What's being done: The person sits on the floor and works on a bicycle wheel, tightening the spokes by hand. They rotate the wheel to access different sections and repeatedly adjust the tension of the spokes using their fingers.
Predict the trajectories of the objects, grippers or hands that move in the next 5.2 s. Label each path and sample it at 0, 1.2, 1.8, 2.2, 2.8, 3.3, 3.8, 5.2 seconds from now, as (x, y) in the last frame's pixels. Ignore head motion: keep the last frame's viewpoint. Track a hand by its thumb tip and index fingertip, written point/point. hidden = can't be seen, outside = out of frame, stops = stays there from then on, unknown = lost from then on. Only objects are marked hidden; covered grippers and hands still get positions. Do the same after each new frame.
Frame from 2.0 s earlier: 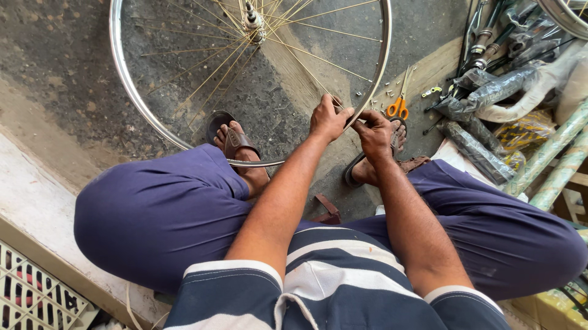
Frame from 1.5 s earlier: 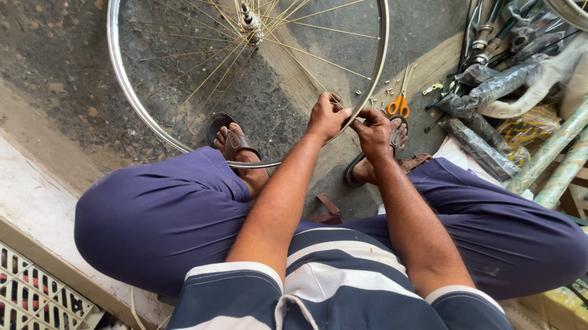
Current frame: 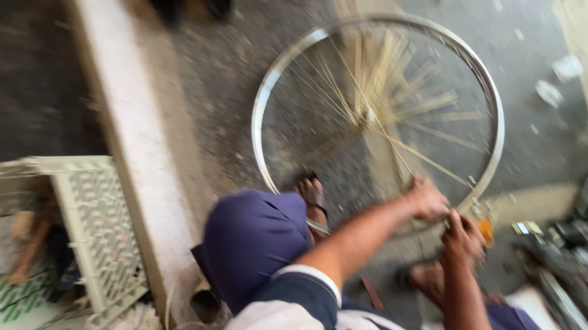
silver bicycle wheel with gold spokes: (371, 124) (386, 127) (382, 123) (384, 129) (375, 138) stops
left hand: (443, 211)/(443, 205) (344, 40)/(345, 26) (301, 49)/(293, 40) (296, 46)/(292, 37) (318, 25)/(320, 15) (350, 5)/outside outside (480, 34)/(477, 45)
right hand: (454, 213)/(450, 214) (471, 216)/(461, 223) (467, 216)/(458, 224) (465, 222)/(456, 225) (454, 230)/(447, 235) (453, 234)/(448, 238) (450, 238)/(446, 241) (445, 236)/(443, 239)

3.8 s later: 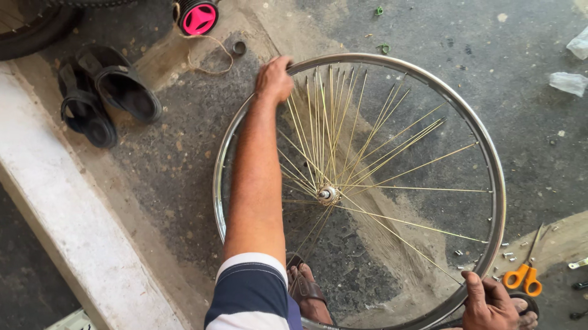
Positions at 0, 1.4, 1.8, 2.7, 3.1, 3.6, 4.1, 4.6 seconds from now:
silver bicycle wheel with gold spokes: (340, 194) (335, 199) (344, 196) (357, 186) (331, 172) (325, 180) (324, 173) (327, 169)
left hand: (283, 75)/(290, 66) (387, 68)/(390, 76) (412, 89)/(421, 93) (427, 88)/(438, 92) (456, 197)/(455, 193) (431, 236)/(428, 234) (327, 209)/(314, 185) (337, 204)/(336, 205)
right hand: (472, 274)/(470, 278) (463, 276)/(463, 278) (464, 273)/(464, 274) (475, 256)/(465, 259) (475, 238)/(461, 237) (407, 270)/(413, 269) (404, 261)/(414, 265) (407, 259)/(413, 266)

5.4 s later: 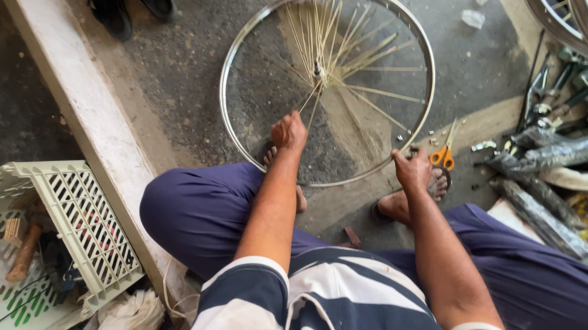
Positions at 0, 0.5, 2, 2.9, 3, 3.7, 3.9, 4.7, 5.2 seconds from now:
left hand: (296, 116)/(296, 119) (368, 138)/(368, 142) (320, 75)/(311, 70) (299, 85)/(300, 87) (299, 89)/(299, 92) (308, 91)/(312, 92) (307, 89)/(311, 88) (282, 102)/(291, 107) (372, 139)/(374, 146)
right hand: (396, 150)/(410, 150) (357, 182)/(364, 155) (367, 186)/(369, 169) (389, 178)/(382, 160) (389, 178)/(382, 159) (385, 178)/(383, 157) (385, 178)/(383, 157) (386, 177)/(381, 158) (380, 175)/(375, 161)

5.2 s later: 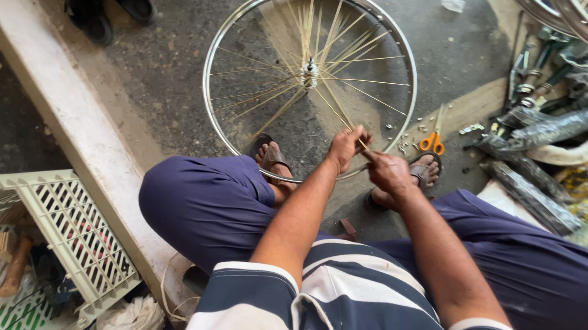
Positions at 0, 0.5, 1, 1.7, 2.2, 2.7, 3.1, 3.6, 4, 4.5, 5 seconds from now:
silver bicycle wheel with gold spokes: (310, 76) (312, 70) (302, 71) (297, 70) (298, 69) (301, 69) (299, 71) (302, 75) (306, 74) stops
left hand: (358, 130)/(361, 136) (375, 143)/(371, 142) (374, 139)/(377, 141) (379, 131)/(382, 138) (378, 132)/(381, 139) (381, 133)/(383, 138) (383, 136)/(382, 138) (388, 139)/(389, 140) (389, 139)/(383, 143) (390, 139)/(388, 139) (392, 135)/(391, 139)
right hand: (369, 165)/(363, 151) (456, 127)/(454, 130) (390, 157)/(387, 157) (390, 147)/(394, 142) (385, 142)/(394, 139) (385, 141)/(388, 136) (386, 144)/(387, 139) (388, 145)/(390, 140) (390, 146)/(391, 141) stops

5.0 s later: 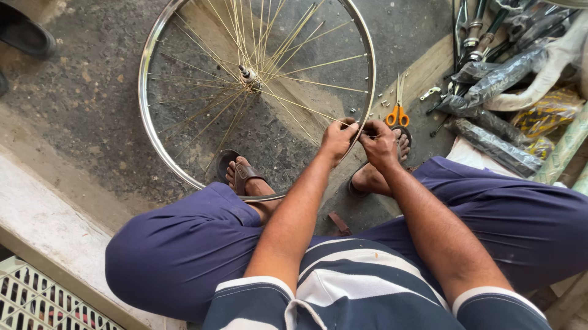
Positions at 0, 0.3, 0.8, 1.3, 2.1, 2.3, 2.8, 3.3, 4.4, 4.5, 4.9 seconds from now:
silver bicycle wheel with gold spokes: (252, 81) (251, 82) (251, 83) (252, 80) (253, 73) (247, 70) (251, 71) (248, 75) (237, 83) stops
left hand: (358, 121)/(357, 125) (355, 120)/(354, 125) (354, 127)/(343, 123) (357, 125)/(344, 121) (321, 65)/(318, 71) (301, 48)/(293, 41) (280, 66)/(261, 58) (326, 151)/(326, 154) (330, 131)/(331, 135) stops
right hand: (360, 135)/(362, 127) (358, 136)/(360, 129) (357, 135)/(360, 129) (357, 136)/(359, 129) (355, 136)/(356, 125) (351, 137)/(350, 124) (358, 131)/(358, 117) (358, 128)/(358, 120) (340, 144)/(347, 137) stops

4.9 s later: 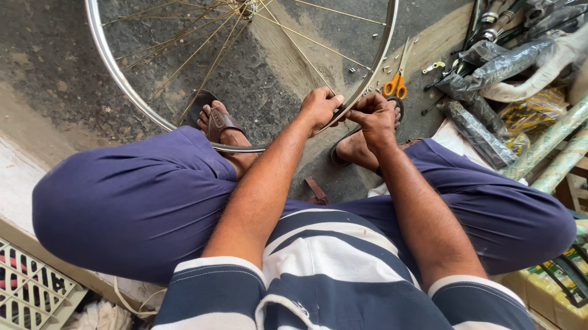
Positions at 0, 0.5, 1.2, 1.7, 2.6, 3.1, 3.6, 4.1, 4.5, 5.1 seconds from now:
silver bicycle wheel with gold spokes: (246, 11) (248, 12) (245, 3) (244, 2) (246, 0) outside outside (247, 6) outside outside
left hand: (342, 96)/(340, 102) (343, 96)/(342, 102) (351, 97)/(345, 102) (349, 99)/(344, 102) (349, 97)/(340, 100) (347, 96)/(345, 98) (346, 97)/(338, 88) (357, 98)/(350, 99) (363, 95)/(358, 93) (364, 92)/(356, 96)
right hand: (347, 112)/(358, 107) (348, 109)/(358, 105) (350, 110)/(351, 106) (348, 110)/(352, 107) (347, 110)/(349, 106) (347, 112)/(350, 107) (354, 102)/(352, 104) (362, 97)/(359, 99) (368, 92)/(365, 95) (370, 91)/(369, 96)

